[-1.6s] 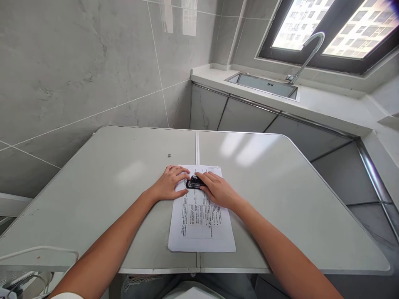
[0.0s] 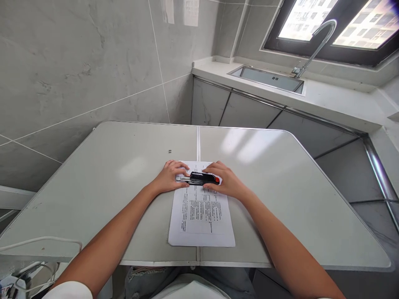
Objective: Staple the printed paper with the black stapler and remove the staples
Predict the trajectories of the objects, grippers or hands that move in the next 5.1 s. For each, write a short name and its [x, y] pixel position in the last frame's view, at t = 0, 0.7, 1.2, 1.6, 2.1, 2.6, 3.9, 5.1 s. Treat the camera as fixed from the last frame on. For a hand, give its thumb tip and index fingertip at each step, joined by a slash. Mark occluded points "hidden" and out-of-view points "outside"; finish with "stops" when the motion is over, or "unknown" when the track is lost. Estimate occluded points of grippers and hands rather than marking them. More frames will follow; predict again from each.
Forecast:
black stapler: [203, 179] [199, 173] [207, 174] [200, 190] [198, 191] [195, 193] [201, 192] [201, 192]
left hand: [190, 186]/[187, 179] [185, 180]/[192, 168] [178, 174]/[183, 162] [176, 177]/[175, 174] [182, 170]/[187, 169] [187, 168]/[194, 175] [193, 196]/[192, 195] [188, 174]/[187, 169]
right hand: [205, 183]/[204, 176] [203, 182]/[191, 184] [208, 178]/[204, 170] [201, 195]/[195, 188] [202, 190]/[194, 180] [191, 197]/[184, 175] [209, 165]/[204, 170] unknown

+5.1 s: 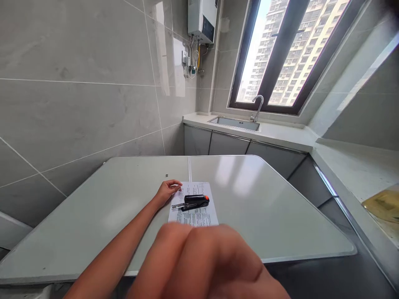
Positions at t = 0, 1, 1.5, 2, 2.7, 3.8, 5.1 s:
left hand: [184, 187]/[183, 185] [186, 188]/[185, 187] [182, 182]/[183, 183] [177, 181]/[176, 179] [176, 177]/[178, 174] [167, 181]/[171, 180] [175, 180]/[177, 180]

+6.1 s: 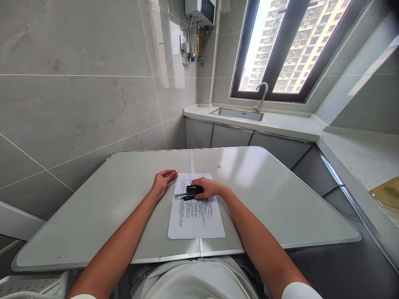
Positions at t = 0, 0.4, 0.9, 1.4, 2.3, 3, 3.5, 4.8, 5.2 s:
black stapler: [193, 193] [193, 192] [196, 183] stops
left hand: [175, 173]/[175, 171] [177, 173]/[177, 171] [176, 172]/[177, 171] [186, 183]/[186, 182] [184, 181]/[184, 181] [179, 181]/[181, 180] [179, 181]/[179, 181] [183, 186]/[186, 186] [183, 186]/[186, 187]
right hand: [195, 199]/[194, 193] [195, 199]/[194, 193] [195, 186]/[197, 184] stops

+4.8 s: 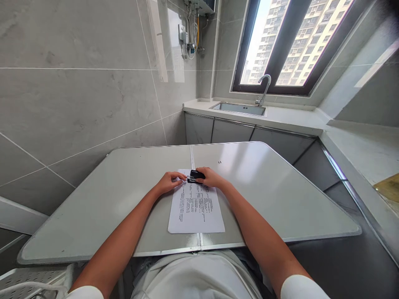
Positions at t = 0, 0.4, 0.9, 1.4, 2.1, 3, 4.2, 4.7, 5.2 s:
black stapler: [196, 177] [196, 176] [197, 176] [197, 176] [195, 177] [211, 169] [205, 170] stops
left hand: [184, 182]/[186, 181] [183, 182]/[186, 183] [186, 183]/[188, 184] [187, 184]/[189, 184] [185, 177]/[187, 171] [178, 172]/[182, 172] [180, 174]/[184, 174] stops
right hand: [197, 180]/[200, 178] [197, 180]/[200, 178] [196, 180]/[201, 178] [195, 181]/[201, 178] [193, 180]/[196, 176] [211, 171]/[209, 169] [206, 166]/[208, 176] [205, 166]/[208, 176] [204, 164]/[205, 169]

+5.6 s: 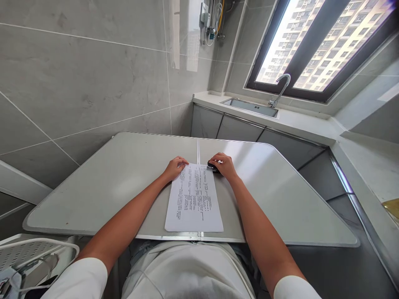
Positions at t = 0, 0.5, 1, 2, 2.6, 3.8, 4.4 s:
black stapler: [213, 166] [212, 166] [212, 167] [209, 167] [209, 166] [221, 161] [189, 182]
right hand: [211, 160]/[209, 163] [211, 165]/[208, 164] [210, 166]/[208, 165] [210, 167]/[207, 166] [209, 167]/[207, 168] [222, 165]/[226, 166] [190, 188]/[194, 184]

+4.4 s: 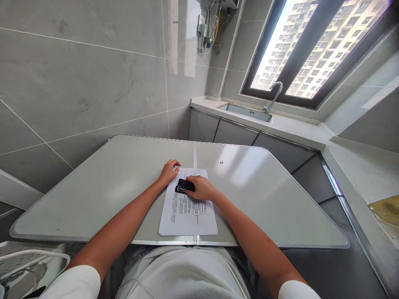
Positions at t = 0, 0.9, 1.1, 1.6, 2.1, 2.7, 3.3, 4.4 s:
black stapler: [185, 186] [226, 190] stops
printed paper: [188, 203] [232, 206] stops
right hand: [187, 192]/[191, 188] [225, 195]/[230, 193] [228, 196]/[228, 192] [247, 171]/[250, 176] stops

